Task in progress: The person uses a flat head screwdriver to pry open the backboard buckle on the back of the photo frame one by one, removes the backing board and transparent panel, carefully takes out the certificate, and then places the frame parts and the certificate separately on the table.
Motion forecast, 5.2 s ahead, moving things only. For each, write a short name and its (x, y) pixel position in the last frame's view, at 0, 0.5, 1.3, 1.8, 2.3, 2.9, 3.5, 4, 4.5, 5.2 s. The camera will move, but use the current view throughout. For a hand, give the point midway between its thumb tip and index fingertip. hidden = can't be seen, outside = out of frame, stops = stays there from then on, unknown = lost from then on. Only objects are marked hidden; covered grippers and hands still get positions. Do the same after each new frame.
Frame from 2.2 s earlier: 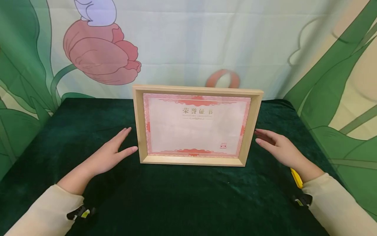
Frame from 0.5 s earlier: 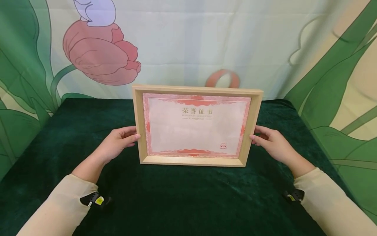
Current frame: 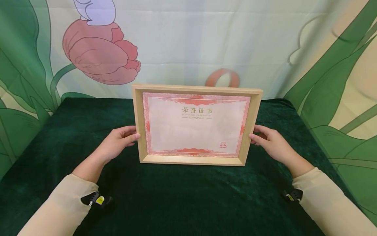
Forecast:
wooden photo frame with certificate: (196, 125) (195, 125) (197, 122) (196, 121) (198, 123) (198, 125) (198, 126) (198, 128) (199, 133) (197, 133)
right hand: (244, 131) (244, 131) (248, 128) (249, 126) (249, 127) (249, 126) (250, 130) (252, 131) (255, 126) (253, 127)

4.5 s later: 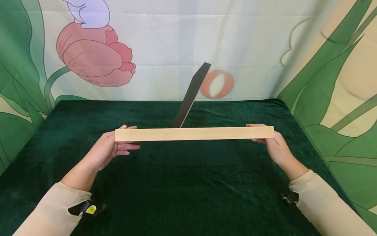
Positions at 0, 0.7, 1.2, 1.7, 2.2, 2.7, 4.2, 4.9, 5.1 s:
wooden photo frame with certificate: (194, 134) (192, 134) (193, 137) (194, 140) (192, 143) (193, 145) (191, 148) stops
left hand: (136, 128) (137, 131) (140, 134) (145, 142) (145, 143) (147, 146) stops
right hand: (249, 126) (247, 127) (245, 131) (242, 135) (237, 141) (236, 142) (234, 146) stops

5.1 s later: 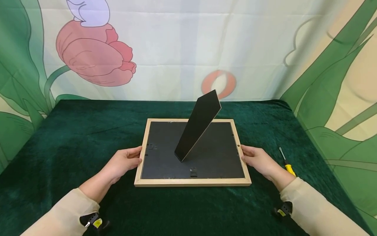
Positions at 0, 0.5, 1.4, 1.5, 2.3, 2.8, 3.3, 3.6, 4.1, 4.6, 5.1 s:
right hand: (235, 148) (235, 137) (217, 106) (217, 105) (225, 107) (231, 114) (229, 123) (230, 126) (229, 130) (229, 131) (236, 126)

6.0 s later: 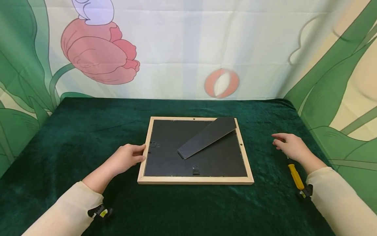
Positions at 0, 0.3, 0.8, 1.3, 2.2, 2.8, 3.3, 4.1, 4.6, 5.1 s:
yellow-handled flat head screwdriver: (292, 167) (292, 167) (292, 167) (291, 168) (289, 161) (276, 155) (264, 149) (249, 142) (241, 141) (242, 145)
left hand: (150, 149) (150, 149) (150, 149) (150, 149) (150, 149) (150, 149) (149, 149) (150, 149) (150, 148) (152, 157)
right hand: (266, 136) (272, 140) (279, 153) (281, 160) (282, 157) (271, 151) (263, 145) (252, 137) (247, 134) (241, 136)

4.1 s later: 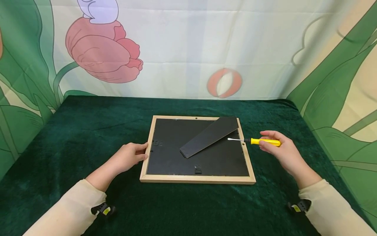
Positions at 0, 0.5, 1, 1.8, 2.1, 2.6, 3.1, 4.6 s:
yellow-handled flat head screwdriver: (254, 141) (247, 140) (243, 145) (236, 150) (235, 151) (231, 150) (226, 151) (235, 153)
left hand: (152, 148) (152, 147) (154, 156) (156, 163) (156, 163) (156, 163) (156, 161) (158, 168)
right hand: (254, 137) (250, 133) (244, 136) (233, 139) (231, 139) (225, 141) (220, 144) (228, 147)

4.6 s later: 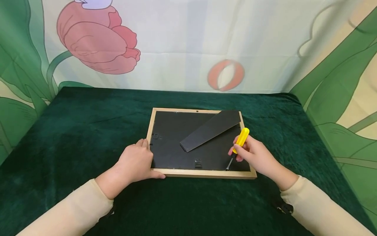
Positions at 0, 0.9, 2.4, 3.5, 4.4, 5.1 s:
yellow-handled flat head screwdriver: (236, 149) (236, 149) (236, 162) (214, 141) (199, 147) (197, 146)
left hand: (157, 164) (157, 165) (157, 164) (157, 163) (159, 156) (160, 157)
right hand: (229, 144) (229, 144) (230, 160) (216, 131) (203, 136) (201, 135)

